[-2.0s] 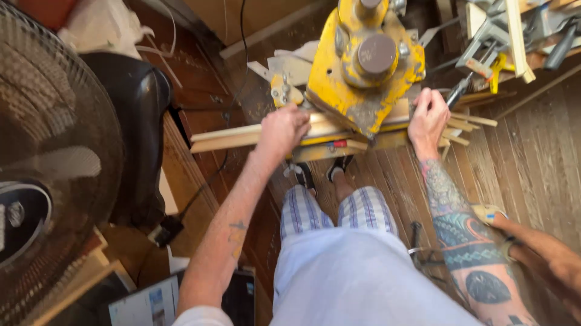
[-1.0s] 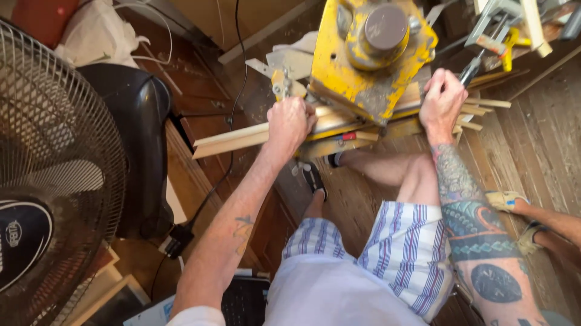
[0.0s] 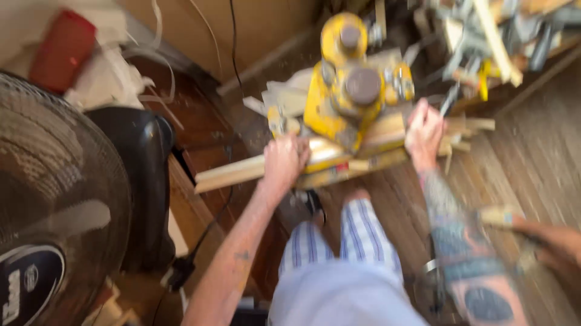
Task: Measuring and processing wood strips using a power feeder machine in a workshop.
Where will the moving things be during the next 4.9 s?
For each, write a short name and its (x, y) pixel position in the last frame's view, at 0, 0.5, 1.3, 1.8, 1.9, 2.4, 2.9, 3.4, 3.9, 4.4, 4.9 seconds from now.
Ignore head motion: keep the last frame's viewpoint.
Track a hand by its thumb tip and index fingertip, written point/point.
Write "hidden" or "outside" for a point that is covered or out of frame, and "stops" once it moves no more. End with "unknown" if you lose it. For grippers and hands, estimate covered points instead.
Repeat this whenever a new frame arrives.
left hand: (308, 150)/(307, 149) (300, 146)/(306, 149) (299, 147)/(308, 143) (299, 147)/(306, 145) (301, 148)/(307, 147) (308, 151)/(308, 149) (305, 152)/(305, 148) (303, 149)/(303, 148) (306, 149)/(308, 148) (296, 147)/(307, 146) (296, 146)/(307, 145)

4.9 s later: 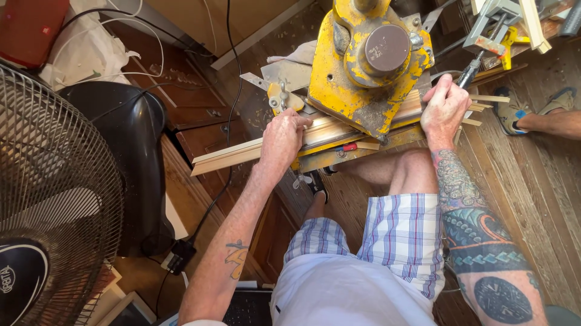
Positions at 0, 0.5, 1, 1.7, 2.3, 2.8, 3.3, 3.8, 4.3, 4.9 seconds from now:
left hand: (299, 126)/(311, 125) (299, 125)/(310, 124) (312, 131)/(312, 130) (311, 130)/(312, 130) (309, 132)/(308, 131) (307, 127)/(305, 131) (311, 131)/(311, 129) stops

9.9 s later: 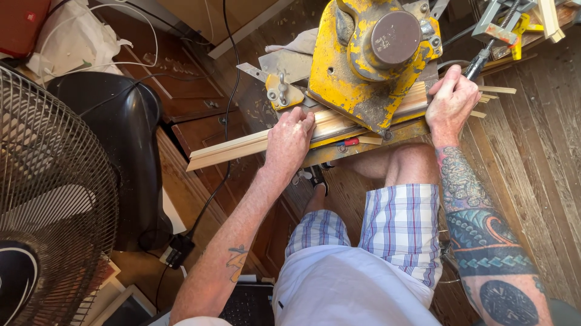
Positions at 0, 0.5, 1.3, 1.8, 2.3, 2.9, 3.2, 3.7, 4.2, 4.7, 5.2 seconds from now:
pale wood strip with mitred ends: (263, 135) (263, 136) (263, 137) (263, 127) (263, 134) (265, 134) (260, 140) (336, 241) (340, 261) (365, 250) (453, 250)
small wood offcut: hidden hidden hidden hidden hidden hidden hidden (396, 248) (412, 266) (428, 271) (402, 167)
left hand: (313, 125)/(309, 118) (312, 125)/(308, 117) (312, 124)/(308, 117) (308, 124)/(308, 119) (311, 125)/(310, 118) (304, 129)/(309, 119) (306, 143)/(312, 133) (375, 258)/(393, 239) (393, 273)/(401, 262) (418, 280)/(428, 265) (389, 173)/(390, 175)
right hand: (458, 68)/(427, 95) (457, 68)/(426, 95) (457, 66)/(425, 94) (456, 64)/(430, 95) (461, 63)/(428, 92) (457, 67)/(426, 95) (456, 68)/(428, 96) (404, 264)/(415, 217) (420, 248)/(429, 227) (448, 263)/(461, 240) (543, 262)/(543, 244)

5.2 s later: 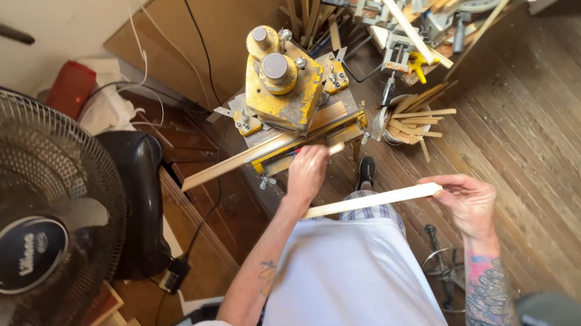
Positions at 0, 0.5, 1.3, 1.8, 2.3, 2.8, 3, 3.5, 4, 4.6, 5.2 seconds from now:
pale wood strip with mitred ends: (374, 199) (432, 190) (446, 182) (414, 159) (397, 142) (406, 142) (411, 135) (449, 97) (327, 33) outside (316, 27)
pale wood strip with mitred ends: (406, 25) (406, 25) (406, 25) (406, 25) (406, 25) (430, 6) (465, 15) outside (345, 9) outside (302, 12)
left hand: (325, 156)/(325, 157) (315, 162)/(315, 161) (326, 153)/(327, 148) (433, 149)/(432, 127) (405, 150)/(388, 134) (404, 124)/(387, 112) (408, 109)/(394, 98) (454, 61)/(442, 47) (340, 18)/outside (309, 44)/outside (306, 59)/(290, 22)
right hand: (430, 190)/(430, 179) (482, 146)/(472, 138) (490, 130)/(482, 124) (449, 116)/(445, 107) (414, 21)/(422, 7) (425, 35)/(424, 24) (453, 50)/(454, 35) (476, 73)/(479, 76) (343, 90)/(339, 59) (310, 79)/(316, 55) (309, 91)/(313, 71)

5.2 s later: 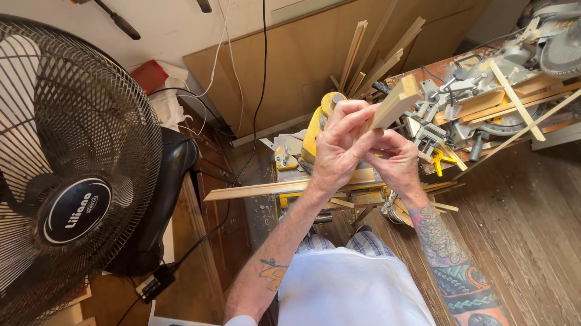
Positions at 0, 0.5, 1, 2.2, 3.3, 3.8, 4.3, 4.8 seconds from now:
pale wood strip with mitred ends: (386, 110) (373, 112) (355, 109) (344, 84) (513, 141) (510, 161) (566, 220) outside
pale wood strip with mitred ends: (397, 103) (387, 104) (369, 102) (361, 77) (543, 135) (532, 156) outside outside
pale wood strip with mitred ends: (517, 100) (517, 100) (517, 100) (517, 100) (517, 100) (512, 100) outside outside
left hand: (380, 131)/(378, 104) (375, 126)/(382, 98) (364, 123)/(374, 102) (346, 104)/(360, 81) (522, 150)/(517, 144) (518, 160)/(507, 156) (572, 216)/(567, 215) outside
right hand: (356, 152)/(365, 138) (351, 152)/(361, 139) (345, 151)/(355, 138) (358, 150)/(370, 143) outside/(579, 158) (527, 130)/(531, 122) outside outside

